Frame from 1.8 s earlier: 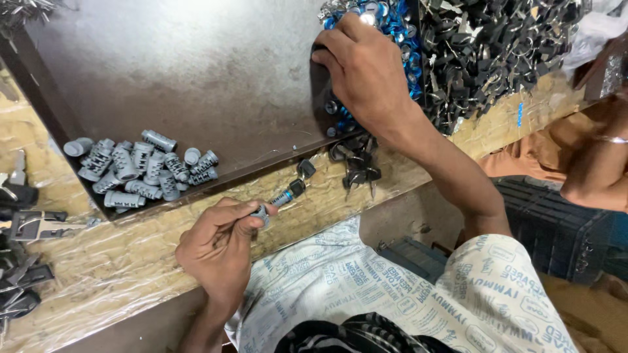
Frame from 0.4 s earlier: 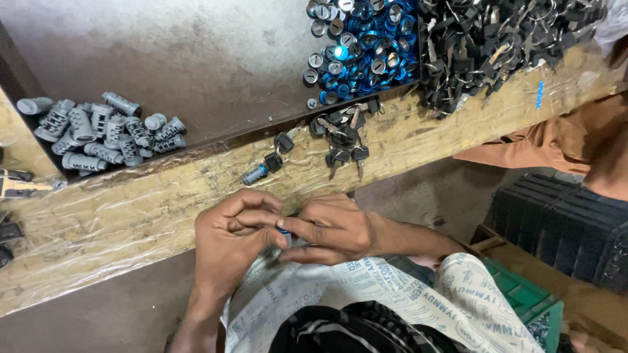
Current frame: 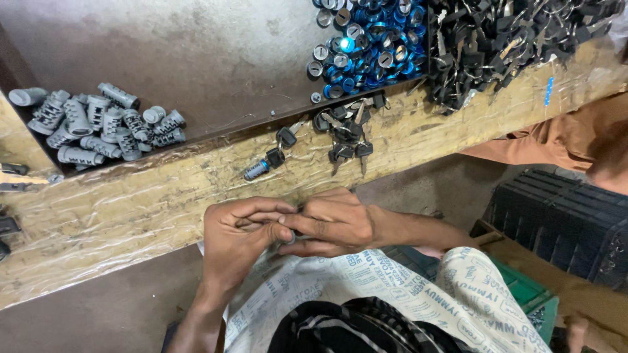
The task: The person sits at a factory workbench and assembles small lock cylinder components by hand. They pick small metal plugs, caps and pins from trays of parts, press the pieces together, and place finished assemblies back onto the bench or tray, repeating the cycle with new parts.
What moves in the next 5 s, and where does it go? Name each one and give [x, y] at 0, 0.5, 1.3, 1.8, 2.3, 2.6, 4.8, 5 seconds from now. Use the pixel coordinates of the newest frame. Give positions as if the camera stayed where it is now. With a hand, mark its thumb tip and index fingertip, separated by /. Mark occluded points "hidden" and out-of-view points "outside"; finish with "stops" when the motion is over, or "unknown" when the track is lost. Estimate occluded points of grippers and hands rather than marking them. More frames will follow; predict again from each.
grey lock cylinder plug: [289, 236] [248, 203] [247, 204] [245, 196] [253, 189] [249, 185] hidden hidden
blue metal lock cap: [272, 214] [250, 200] [251, 201] [250, 193] [256, 186] [250, 183] hidden hidden
pair of black keys with attached lock plug: [275, 155] [275, 155] [266, 158] [272, 155] [262, 165] [256, 153] hidden hidden
left hand: [289, 227]/[289, 208] [247, 194]/[257, 184] [248, 207]/[256, 189] [253, 196]/[255, 180] [260, 187]/[255, 170] [254, 177]/[250, 168] [279, 167]/[281, 162] [284, 174]/[286, 164]
right hand: [286, 245]/[286, 216] [304, 171]/[273, 149] [285, 181]/[288, 168] [281, 181]/[293, 167] [264, 179]/[279, 175] [253, 170]/[269, 169] outside [286, 176]/[280, 168]

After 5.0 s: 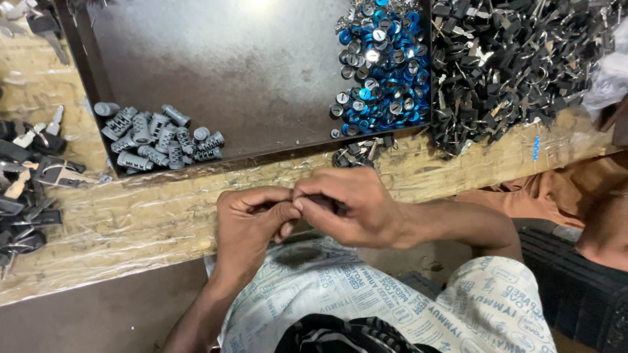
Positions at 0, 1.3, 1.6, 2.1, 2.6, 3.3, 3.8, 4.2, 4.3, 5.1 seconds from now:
small metal shutter piece: hidden hidden [299, 203] [305, 205] [293, 194] [276, 174] [265, 181] [257, 186] [256, 187] [277, 210]
left hand: [297, 201]/[300, 193] [269, 186]/[272, 190] [287, 203]/[291, 202] [294, 204]/[294, 207] [285, 195]/[284, 198] [268, 186]/[264, 183] [255, 189]/[260, 190] [256, 188]/[260, 190] [248, 190]/[254, 190] [267, 211]/[278, 209]
right hand: [301, 200]/[297, 193] [276, 50]/[280, 48] [314, 199]/[309, 203] [316, 196]/[310, 203] [303, 188]/[299, 194] [283, 172]/[283, 166] unknown

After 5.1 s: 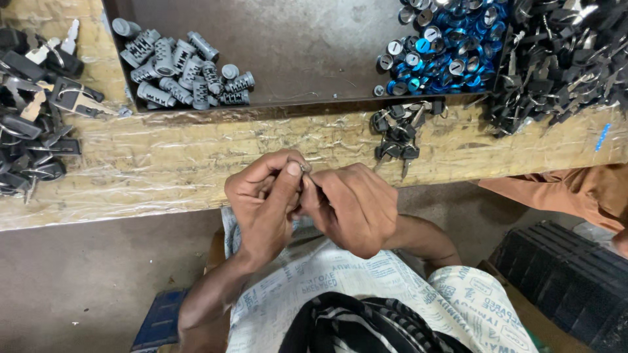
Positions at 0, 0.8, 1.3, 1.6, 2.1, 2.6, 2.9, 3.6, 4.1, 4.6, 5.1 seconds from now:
small metal shutter piece: [304, 169] [298, 163] [296, 154] [285, 140] [314, 161] hidden hidden hidden hidden hidden hidden
grey lock cylinder plug: [230, 72] [230, 72] [271, 54] [325, 92] [326, 159] [320, 161] [313, 167] [305, 162] [300, 157] [324, 206] [313, 184]
blue metal lock cap: hidden hidden hidden hidden hidden hidden hidden hidden [348, 39] [352, 196] [334, 177]
left hand: [293, 168]/[304, 168] [294, 166]/[303, 161] [289, 151]/[291, 155] [278, 138]/[292, 150] [303, 155]/[314, 160] [306, 160]/[301, 168] [314, 172]/[306, 158] [297, 157]/[302, 152] [297, 153]/[298, 147] [316, 201]/[318, 193] [328, 222]/[332, 214]
right hand: [310, 170]/[321, 173] [315, 170]/[298, 157] [272, 61]/[269, 34] [336, 102]/[331, 77] [330, 162]/[322, 144] [328, 170]/[323, 147] [322, 175]/[321, 151] [387, 76]/[397, 66] [360, 61]/[354, 24] [339, 206]/[349, 191] [323, 230]/[355, 220]

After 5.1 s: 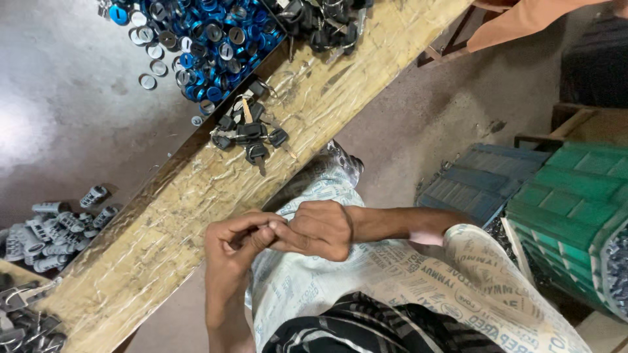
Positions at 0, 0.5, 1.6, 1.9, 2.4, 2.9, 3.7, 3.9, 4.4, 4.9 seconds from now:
grey lock cylinder plug: [232, 212] [210, 203] [217, 197] [223, 179] [198, 180] stops
blue metal lock cap: [227, 204] [211, 197] [219, 192] [226, 174] [207, 178] stops
pair of black keys on a ring: [263, 147] [263, 147] [227, 176] [230, 164] [217, 169] stops
small metal shutter piece: hidden hidden hidden hidden hidden hidden [155, 180] [132, 203] [149, 196] [155, 199]
left hand: [277, 229]/[279, 218] [213, 196]/[213, 190] [223, 194]/[223, 185] [234, 181]/[232, 171] [210, 196]/[196, 187] [198, 172]/[202, 160] [151, 188]/[156, 182] [127, 208]/[133, 202] [143, 203]/[154, 199] [154, 198]/[161, 197]
right hand: [275, 238]/[276, 221] [279, 150]/[286, 123] [224, 187]/[224, 180] [218, 133]/[216, 128] outside [150, 63]/[93, 35] [85, 104]/[45, 95] unknown

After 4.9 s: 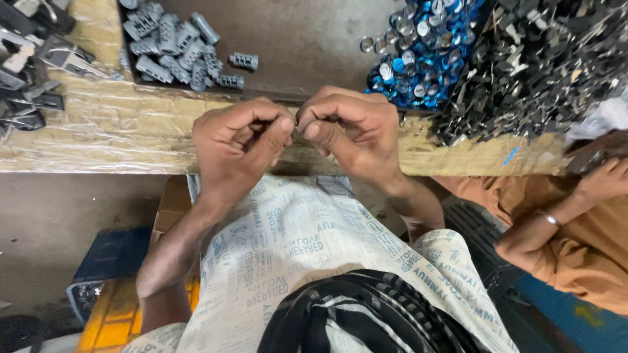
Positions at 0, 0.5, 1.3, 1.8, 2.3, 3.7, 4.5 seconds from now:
small metal shutter piece: [295, 127] [315, 136] [280, 127] [279, 122] [271, 120] [250, 135] [303, 128]
grey lock cylinder plug: [244, 61] [244, 61] [244, 61] [244, 61] [244, 61] [244, 64] [313, 141]
left hand: [285, 119]/[288, 123] [309, 130]/[306, 129] [272, 125]/[273, 133] [273, 121]/[273, 129] [265, 121]/[271, 128] [242, 131]/[250, 135] [297, 134]/[299, 144]
right hand: [307, 117]/[303, 118] [327, 129]/[319, 130] unknown

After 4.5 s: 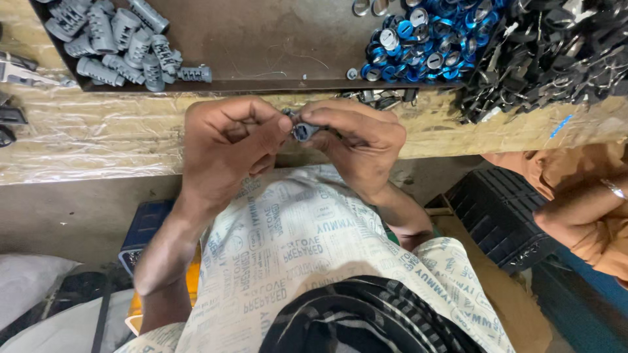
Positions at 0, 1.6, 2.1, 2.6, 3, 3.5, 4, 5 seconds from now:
blue metal lock cap: [304, 124] [304, 124] [304, 124] [304, 124] [304, 124] [304, 124] [307, 118] [288, 129]
pair of black keys on a ring: [319, 125] [319, 125] [319, 125] [319, 125] [319, 125] [319, 125] [328, 134] [295, 150]
grey lock cylinder plug: [304, 129] [263, 127] [258, 139] [296, 169] [290, 189] [306, 165] [268, 162] [250, 152]
blue metal lock cap: hidden hidden [362, 1] [305, 165] [290, 184] [309, 161] [270, 159] [254, 150]
left hand: [284, 124]/[288, 135] [258, 127]/[257, 119] [255, 134]/[258, 126] [292, 165]/[290, 160] [285, 177]/[283, 161] [308, 167]/[315, 160] [271, 159]/[279, 154] [250, 153]/[258, 137]

